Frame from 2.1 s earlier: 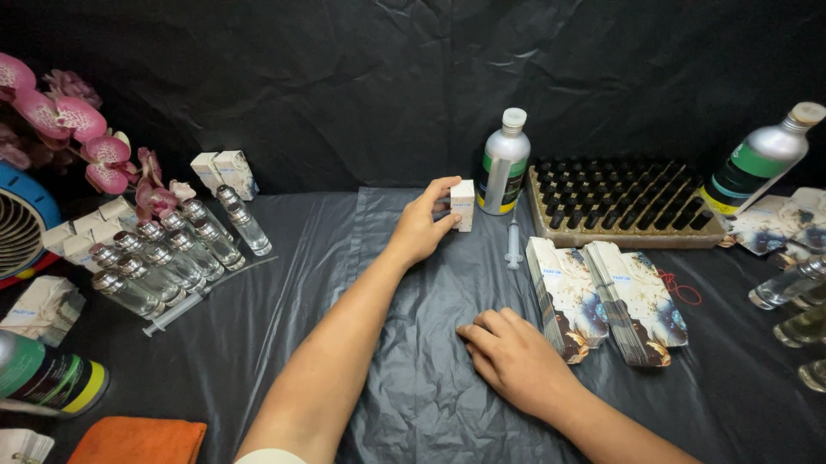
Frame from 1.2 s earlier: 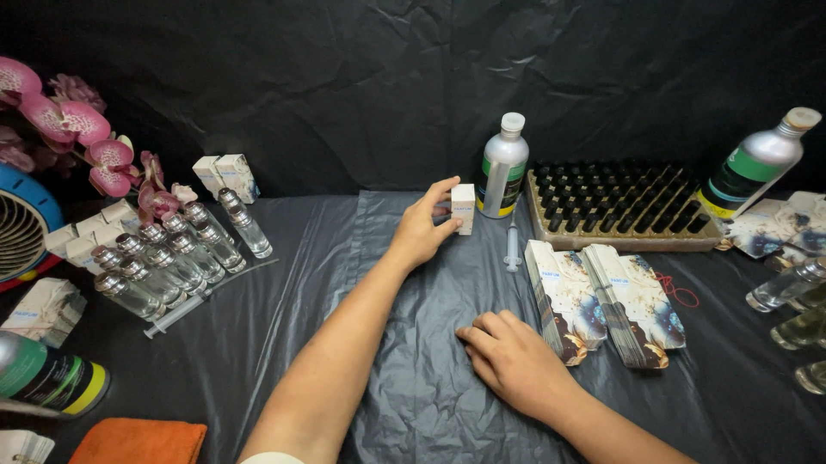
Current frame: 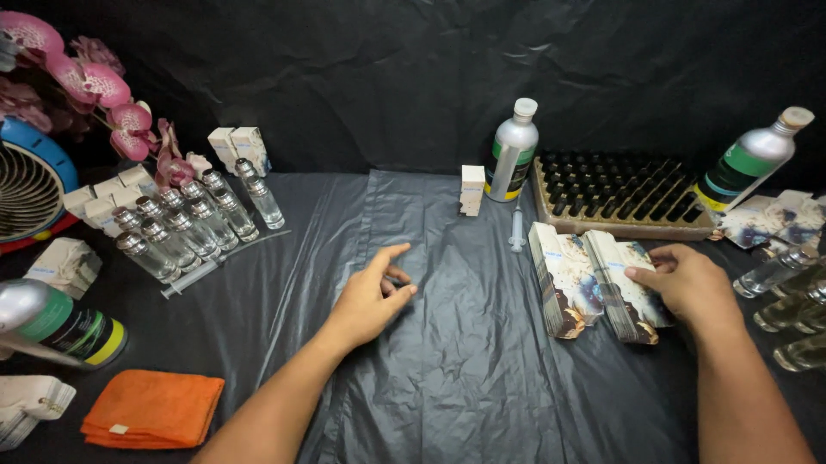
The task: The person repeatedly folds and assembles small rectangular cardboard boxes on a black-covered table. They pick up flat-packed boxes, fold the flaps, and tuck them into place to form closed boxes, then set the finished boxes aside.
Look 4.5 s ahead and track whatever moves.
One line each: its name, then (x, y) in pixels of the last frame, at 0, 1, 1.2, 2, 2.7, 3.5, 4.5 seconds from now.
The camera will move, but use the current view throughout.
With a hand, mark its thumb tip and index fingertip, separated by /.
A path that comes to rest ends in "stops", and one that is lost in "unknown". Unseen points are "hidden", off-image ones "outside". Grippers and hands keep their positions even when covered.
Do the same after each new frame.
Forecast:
foldable floral cardboard box: (634, 281) (462, 260) (437, 258) (445, 274) (450, 272) (455, 269) (447, 269)
left hand: (412, 291)/(409, 249) (433, 290)/(437, 287) (418, 278)/(425, 263) (451, 323)/(445, 273) (445, 305)/(447, 304) (451, 311)/(451, 316) (446, 298)/(445, 306)
right hand: (626, 271)/(650, 260) (478, 259)/(489, 225) (457, 250)/(457, 239) (455, 253)/(460, 256) (440, 277)/(455, 238) (454, 262)/(454, 256) (440, 280)/(440, 275)

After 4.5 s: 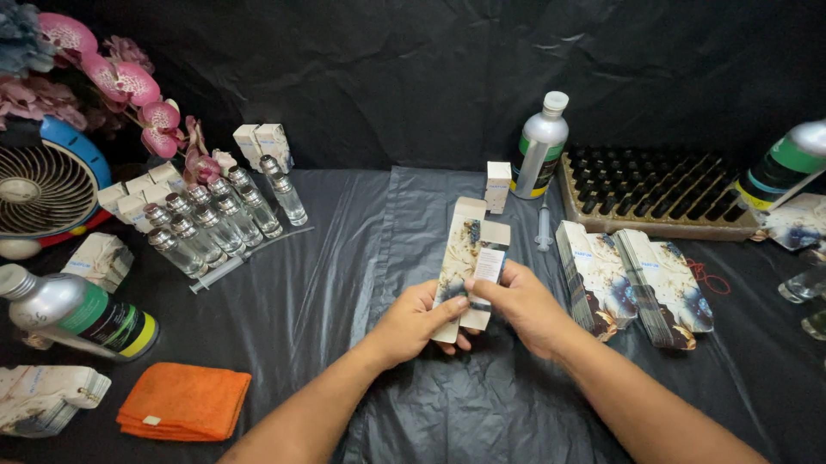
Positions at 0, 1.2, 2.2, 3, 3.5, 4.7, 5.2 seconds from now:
foldable floral cardboard box: (471, 269) (481, 278) (473, 249) (452, 282) (469, 292) (485, 326) (486, 327)
left hand: (470, 299)/(468, 306) (479, 309)/(477, 318) (436, 280)/(436, 255) (426, 267)/(432, 242) (467, 315)/(455, 249) (483, 339)/(480, 281) (484, 341)/(482, 282)
right hand: (463, 280)/(463, 275) (485, 255)/(485, 249) (505, 237)/(517, 219) (469, 306)/(449, 265) (479, 294)/(475, 256) (484, 259)/(481, 246) (479, 259)/(480, 248)

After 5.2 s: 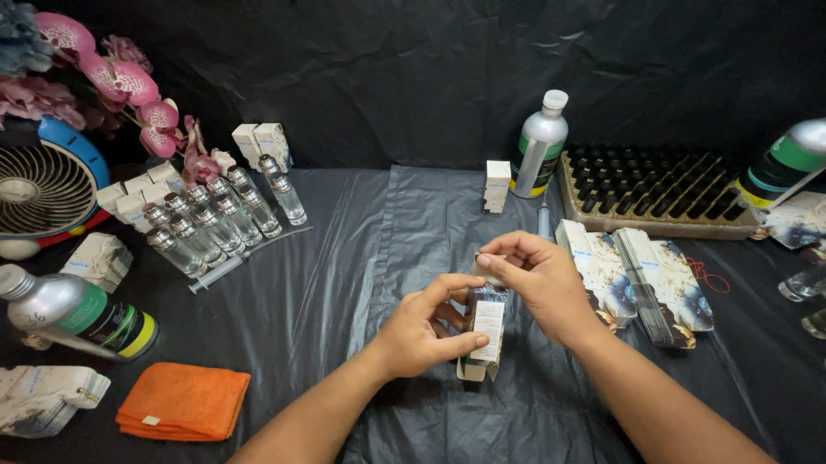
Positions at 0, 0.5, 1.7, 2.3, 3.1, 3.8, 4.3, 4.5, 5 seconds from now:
foldable floral cardboard box: (484, 327) (484, 327) (484, 327) (482, 327) (480, 326) (475, 319) (472, 316) stops
left hand: (482, 341)/(481, 282) (483, 340)/(479, 281) (484, 339)/(480, 281) (482, 338)/(479, 281) (480, 336)/(477, 280) (471, 331)/(466, 274) (468, 326)/(458, 271) (467, 325)/(457, 271) (463, 315)/(455, 264)
right hand: (477, 259)/(479, 248) (479, 257)/(479, 248) (478, 258)/(480, 248) (483, 255)/(481, 244) (489, 255)/(481, 243) (494, 257)/(473, 252) (488, 271)/(469, 261) stops

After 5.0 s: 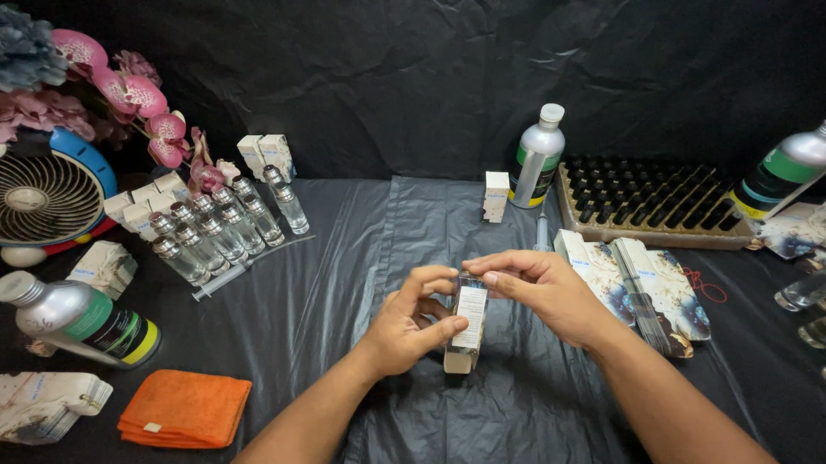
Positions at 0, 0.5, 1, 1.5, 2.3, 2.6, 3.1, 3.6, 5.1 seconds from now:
foldable floral cardboard box: (467, 320) (449, 289) (472, 268) (467, 298) (475, 319) (481, 324) (482, 321) (479, 322) (484, 328)
left hand: (462, 321)/(454, 272) (445, 295)/(434, 249) (452, 297)/(424, 254) (462, 316)/(448, 259) (472, 329)/(469, 282) (483, 341)/(481, 291) stops
right hand: (485, 280)/(471, 269) (463, 325)/(466, 239) (485, 269)/(507, 204) (471, 287)/(495, 240) (487, 269)/(475, 241) (479, 266)/(479, 248) (480, 263)/(480, 249) (489, 259)/(477, 249) (477, 265)/(478, 256)

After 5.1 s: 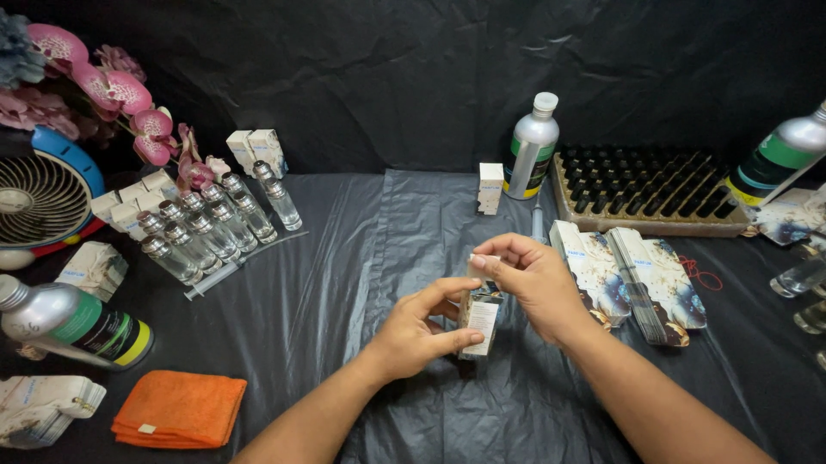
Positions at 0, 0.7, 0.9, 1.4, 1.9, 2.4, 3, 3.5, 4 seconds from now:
foldable floral cardboard box: (479, 322) (478, 322) (477, 322) (474, 319) (473, 319) (465, 309) (460, 314) (457, 299) (459, 299)
left hand: (479, 336)/(475, 283) (481, 336)/(477, 283) (478, 335)/(474, 282) (474, 332)/(470, 280) (474, 332)/(470, 281) (466, 322)/(456, 265) (462, 327)/(453, 261) (456, 315)/(431, 241) (457, 308)/(441, 249)
right hand: (471, 258)/(472, 249) (472, 258)/(471, 248) (476, 257)/(472, 247) (480, 255)/(473, 246) (484, 254)/(473, 244) (475, 270)/(472, 231) (467, 277)/(464, 229) (465, 287)/(470, 221) (466, 283)/(471, 219)

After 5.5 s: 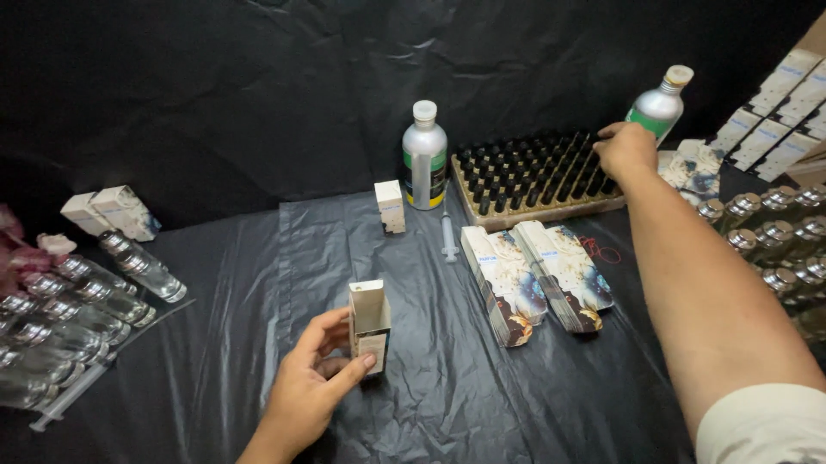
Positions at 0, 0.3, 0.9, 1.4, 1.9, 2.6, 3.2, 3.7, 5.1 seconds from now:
foldable floral cardboard box: (370, 342) (368, 334) (367, 344) (367, 350) (354, 352) (356, 354) (362, 354) (361, 355) (340, 327)
small black-capped perfume vial: hidden (603, 136) (382, 286) (356, 327) hidden hidden hidden hidden hidden
left hand: (371, 358)/(360, 310) (368, 352)/(355, 306) (368, 359)/(348, 307) (370, 366)/(353, 311) (363, 357)/(342, 306) (362, 361)/(343, 308) (362, 360)/(333, 309) (363, 361)/(330, 309) (345, 344)/(314, 302)
right hand: (596, 143)/(598, 137) (614, 117)/(614, 108) (393, 252)/(382, 230) (357, 308)/(347, 291) (346, 324)/(333, 295) (360, 345)/(359, 295) (361, 308)/(346, 303) (361, 314)/(347, 306) (337, 372)/(351, 314)

